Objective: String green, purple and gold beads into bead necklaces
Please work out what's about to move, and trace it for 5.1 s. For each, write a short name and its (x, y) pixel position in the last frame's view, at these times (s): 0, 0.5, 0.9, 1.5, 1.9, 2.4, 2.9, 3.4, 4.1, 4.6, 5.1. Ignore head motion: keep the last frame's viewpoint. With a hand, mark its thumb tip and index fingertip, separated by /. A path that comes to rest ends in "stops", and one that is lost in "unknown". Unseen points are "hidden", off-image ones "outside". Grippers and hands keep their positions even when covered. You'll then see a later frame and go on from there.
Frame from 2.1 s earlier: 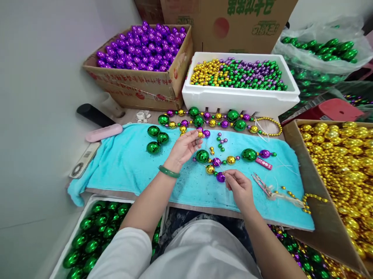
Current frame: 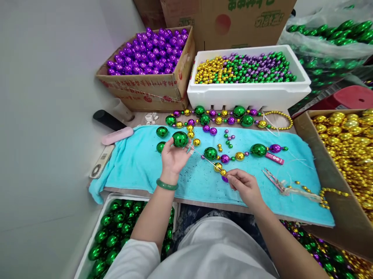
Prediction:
long beading needle: (214, 165) (206, 161) (209, 160) (215, 160) (217, 159) (217, 157) (237, 148) (285, 165) (314, 167) (336, 165) (356, 162)
large green bead: (180, 139) (183, 139) (189, 142) (200, 148) (205, 148) (226, 168) (239, 183) (231, 181) (212, 178) (196, 165) (192, 163)
partly strung bead necklace: (233, 158) (233, 158) (233, 158) (233, 158) (233, 158) (233, 158) (233, 158) (232, 156) (232, 152) (225, 152) (224, 149)
left hand: (175, 137)/(180, 138) (177, 137)/(181, 138) (189, 144)/(184, 138) (204, 155)/(194, 141) (210, 159)/(198, 141) (222, 159)/(225, 160) (245, 152)/(248, 155) (235, 183)/(237, 176) (211, 184)/(214, 170) (188, 169)/(200, 164) (195, 162)/(202, 152)
right hand: (227, 175)/(226, 179) (224, 176)/(223, 179) (224, 174)/(224, 177) (228, 172)/(227, 174) (229, 170)/(229, 173) (227, 180)/(227, 176) (237, 169)/(236, 170) (272, 167)/(267, 169) (312, 167)/(306, 170) unknown

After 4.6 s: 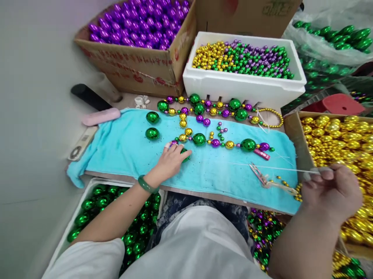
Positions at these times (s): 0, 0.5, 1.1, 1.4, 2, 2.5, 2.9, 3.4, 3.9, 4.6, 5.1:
long beading needle: (315, 161) (332, 160) (248, 138) (238, 141) (231, 143) (237, 135) (230, 136) (216, 145) (217, 144) (219, 145) (223, 146)
large green bead: (185, 153) (184, 148) hidden hidden hidden (187, 146) stops
small purple bead: hidden hidden hidden (226, 114) (225, 118) (244, 151) (237, 152) (224, 155) (227, 155) (228, 155) (231, 154)
medium gold bead: (183, 124) (183, 124) (183, 124) (183, 124) (183, 124) (183, 123) (184, 122) (198, 120) (203, 121) (213, 127) (216, 127)
left hand: (176, 157)/(190, 153) (184, 151)/(193, 142) (226, 129)/(226, 132) (226, 113)/(230, 112) (225, 121)/(225, 117) (187, 123)/(186, 122) (188, 127)/(186, 120) (197, 114)/(200, 116) (202, 117)/(204, 117) (219, 130)/(214, 121) (222, 130)/(217, 121)

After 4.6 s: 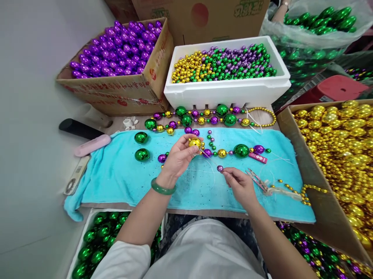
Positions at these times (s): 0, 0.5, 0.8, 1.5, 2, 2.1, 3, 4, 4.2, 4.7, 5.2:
long beading needle: (209, 158) (213, 158) (216, 157) (225, 144) (223, 147) (221, 148) (207, 154) (208, 152) (208, 154) (234, 141) (228, 143)
small purple bead: (220, 168) (223, 166) (225, 165) (238, 162) (236, 163) (234, 163) (222, 167) (220, 165) (219, 170) (243, 164) (241, 167)
medium gold bead: (195, 145) (198, 144) (203, 144) (234, 155) (231, 155) (229, 155) (216, 161) (213, 160) (213, 163) (238, 156) (236, 159)
small green bead: hidden hidden hidden hidden (206, 131) (208, 131) (192, 138) (206, 152) (207, 155) (235, 146) (231, 149)
left hand: (200, 147)/(196, 138) (203, 148)/(198, 137) (208, 151)/(202, 138) (207, 137)/(207, 137) (208, 135)/(210, 132) (209, 132)/(210, 128) (192, 138)/(191, 135) (206, 152)/(202, 140) (210, 156)/(206, 147) (164, 148)/(164, 146) (189, 137)/(193, 130)
right hand: (224, 173)/(220, 174) (227, 171)/(224, 172) (229, 169)/(226, 170) (240, 165)/(238, 166) (239, 166)/(235, 167) (237, 167)/(234, 168) (226, 171)/(223, 173) (222, 169)/(223, 172) (220, 174)/(222, 175) (242, 168)/(244, 167) (241, 171)/(242, 171)

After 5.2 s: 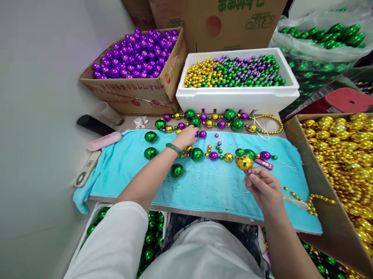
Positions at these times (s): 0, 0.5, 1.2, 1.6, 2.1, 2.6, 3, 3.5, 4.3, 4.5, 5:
long beading needle: (237, 146) (212, 155) (212, 158) (212, 158) (215, 158) (217, 161) (220, 162) (221, 165) (223, 159) (246, 170) (263, 151)
small purple bead: (249, 171) (231, 173) (231, 176) (231, 176) (230, 174) (230, 174) (233, 174) (233, 174) (225, 182) (219, 181) (207, 179)
medium gold bead: (244, 163) (223, 166) (223, 169) (223, 169) (223, 167) (224, 168) (226, 169) (227, 169) (221, 176) (212, 177) (197, 178)
small green bead: (240, 153) (214, 158) (214, 160) (214, 160) (215, 158) (216, 160) (218, 161) (218, 164) (222, 174) (224, 178) (227, 186)
medium purple bead: (196, 134) (196, 137) (195, 140) (194, 141) (202, 147) (206, 149) (210, 154) (214, 156) (220, 170) (224, 174) (235, 185)
left hand: (196, 139)/(200, 133) (193, 134)/(197, 132) (192, 136)/(196, 136) (192, 138)/(195, 136) (203, 148)/(200, 139) (208, 153)/(204, 142) (215, 163)/(210, 149) (217, 167)/(215, 152) (227, 162)/(232, 161) (247, 175)/(259, 173) (247, 202)/(245, 177)
right hand: (249, 175)/(249, 175) (233, 177)/(233, 179) (234, 179)/(234, 182) (233, 179)/(234, 182) (232, 177)/(233, 180) (232, 176)/(232, 178) (234, 176)/(233, 176) (234, 175)/(233, 176) (233, 175)/(230, 167) (231, 179)/(228, 183) (247, 172)/(245, 173)

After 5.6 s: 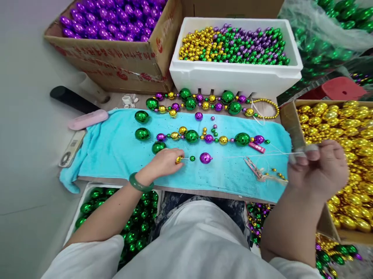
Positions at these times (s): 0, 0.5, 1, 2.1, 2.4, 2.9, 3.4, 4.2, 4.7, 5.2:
long beading needle: (318, 144) (286, 136) (242, 131) (219, 143) (221, 141) (220, 139) (201, 147) (204, 149) (209, 144) (235, 125)
medium gold bead: (179, 160) hidden hidden (175, 152) stops
small green bead: (192, 158) (185, 152) stops
small gold bead: hidden hidden hidden (198, 117) (229, 151) (229, 152) (215, 160) (214, 158) (220, 156) (249, 150)
large green bead: (142, 134) (142, 134) (142, 134) (142, 134) (139, 133) (135, 132) (173, 128) (186, 135) (212, 148) (242, 139)
left hand: (183, 163)/(183, 161) (188, 144)/(187, 140) (205, 130)/(206, 131) (200, 121)/(202, 108) (160, 118)/(161, 112) (144, 138)/(143, 127) (166, 119)/(175, 124) (186, 136)/(184, 124) (212, 162)/(217, 137) (212, 117)/(214, 119)
right hand: (322, 143)/(325, 146) (291, 146)/(292, 147) (245, 153)/(242, 150) (231, 157)/(226, 157) (231, 156)/(229, 156) (231, 156)/(228, 157) (220, 164)/(217, 166) (219, 162)/(215, 164) (221, 158)/(221, 161) (248, 153)/(247, 155)

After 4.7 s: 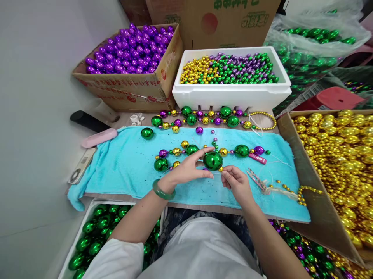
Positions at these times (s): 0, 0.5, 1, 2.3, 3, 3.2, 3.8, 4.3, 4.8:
long beading needle: (210, 157) (233, 137) (231, 141) (215, 146) (217, 146) (221, 151) (217, 141) (219, 129) (259, 128)
small gold bead: (221, 169) (249, 161) (248, 160) (233, 167) (233, 167) (234, 169) (223, 172) (214, 176) (214, 176)
large green bead: (213, 160) (242, 151) (240, 150) (224, 158) (225, 158) (227, 160) (221, 161) (225, 176) (225, 176)
small purple bead: (213, 132) (213, 131) (216, 124) (208, 130) (209, 131) (212, 138) (219, 150) (225, 164) (232, 181)
left hand: (213, 175)/(217, 150) (212, 130)/(214, 132) (215, 124)/(217, 124) (208, 131)/(205, 128) (209, 132)/(204, 129) (214, 138)/(210, 134) (220, 142)/(218, 144) (226, 134)/(224, 135) (187, 138)/(185, 138)
right hand: (222, 171)/(222, 174) (248, 164)/(248, 167) (247, 164)/(246, 167) (232, 170)/(232, 171) (234, 169)/(234, 172) (236, 171)/(237, 174) (224, 173)/(225, 171) (228, 160)/(228, 161) (259, 163)/(257, 161)

